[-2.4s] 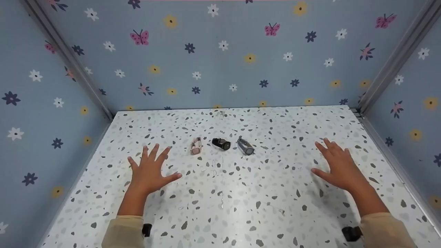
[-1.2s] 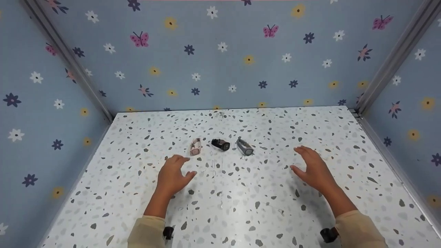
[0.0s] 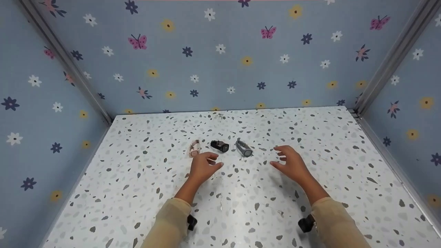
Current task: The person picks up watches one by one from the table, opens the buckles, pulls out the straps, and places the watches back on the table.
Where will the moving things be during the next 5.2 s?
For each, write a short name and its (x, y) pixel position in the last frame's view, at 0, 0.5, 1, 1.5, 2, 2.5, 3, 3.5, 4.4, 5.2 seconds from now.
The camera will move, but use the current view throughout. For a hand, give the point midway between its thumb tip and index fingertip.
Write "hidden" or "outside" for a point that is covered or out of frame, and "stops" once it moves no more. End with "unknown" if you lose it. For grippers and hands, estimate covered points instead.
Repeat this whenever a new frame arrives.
gray-blue strap wristwatch: (244, 148) (244, 148) (244, 148) (246, 148) (246, 151) (246, 154) (247, 152) (248, 152) (251, 157) (252, 163)
left hand: (216, 156) (228, 151) (231, 146) (234, 143) (235, 147) (237, 149) (237, 147) (239, 147) (234, 145) (240, 155)
right hand: (267, 152) (259, 152) (254, 148) (249, 148) (248, 148) (247, 150) (248, 151) (249, 152) (251, 154) (252, 158)

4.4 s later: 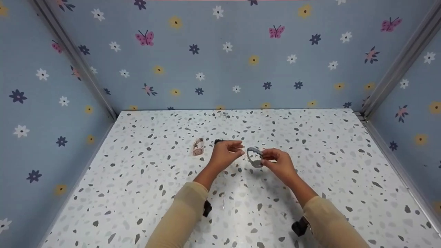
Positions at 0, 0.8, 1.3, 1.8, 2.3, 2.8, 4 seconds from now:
gray-blue strap wristwatch: (255, 157) (256, 163) (257, 172) stops
left hand: (238, 144) (244, 155) (247, 166) (247, 168) (248, 166) (247, 165) (245, 164)
right hand: (255, 154) (257, 159) (257, 166) (258, 166) (253, 167) (253, 166) (257, 169)

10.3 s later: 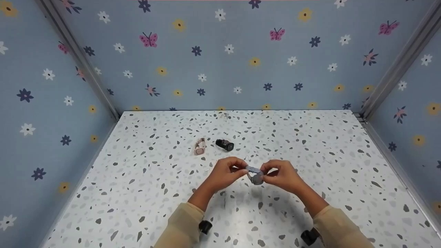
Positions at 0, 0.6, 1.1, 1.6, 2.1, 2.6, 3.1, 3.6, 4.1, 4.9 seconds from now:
left hand: (243, 166) (246, 167) (244, 165) (244, 165) (239, 160) (238, 160) (234, 161) (237, 159) (234, 157) (240, 158)

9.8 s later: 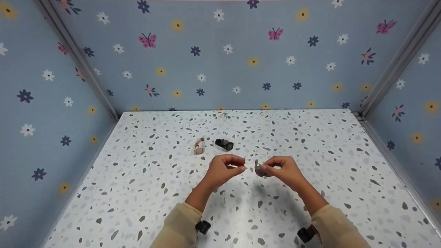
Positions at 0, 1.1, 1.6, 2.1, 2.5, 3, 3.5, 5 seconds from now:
left hand: (241, 162) (250, 169) (248, 169) (247, 168) (245, 168) (245, 166) (241, 166) (239, 165)

